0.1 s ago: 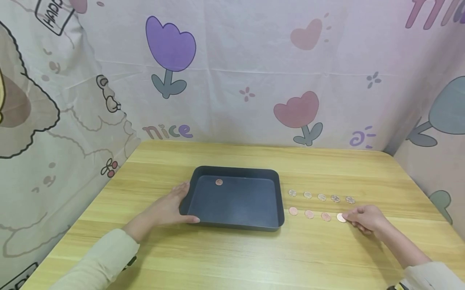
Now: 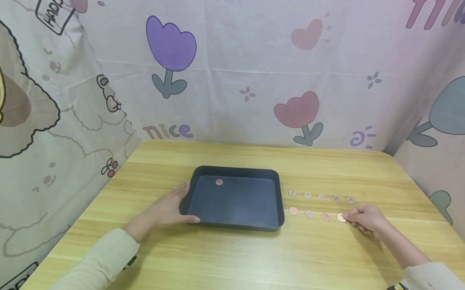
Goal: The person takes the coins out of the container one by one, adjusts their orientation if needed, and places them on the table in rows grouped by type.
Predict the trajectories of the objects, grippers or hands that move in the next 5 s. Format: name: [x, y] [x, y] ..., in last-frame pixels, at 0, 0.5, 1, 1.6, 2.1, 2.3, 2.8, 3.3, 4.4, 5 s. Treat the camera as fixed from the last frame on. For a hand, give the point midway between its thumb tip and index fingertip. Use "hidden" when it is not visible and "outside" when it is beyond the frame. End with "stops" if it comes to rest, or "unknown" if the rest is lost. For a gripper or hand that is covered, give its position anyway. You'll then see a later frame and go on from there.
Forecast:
right hand: [343, 223] [337, 212] [311, 198] [274, 188] [249, 183] [239, 182] [221, 178] [214, 179] [211, 185] [214, 188]

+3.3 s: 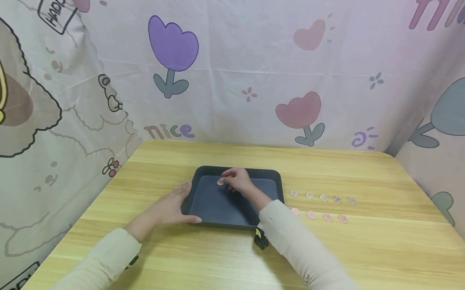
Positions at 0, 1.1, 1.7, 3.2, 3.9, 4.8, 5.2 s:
copper coin: [220, 182] [219, 185] [220, 186] [254, 180] [272, 182] [307, 195] [323, 200]
right hand: [215, 179] [213, 185] [215, 188] [252, 181] [272, 184] [308, 198] [324, 205]

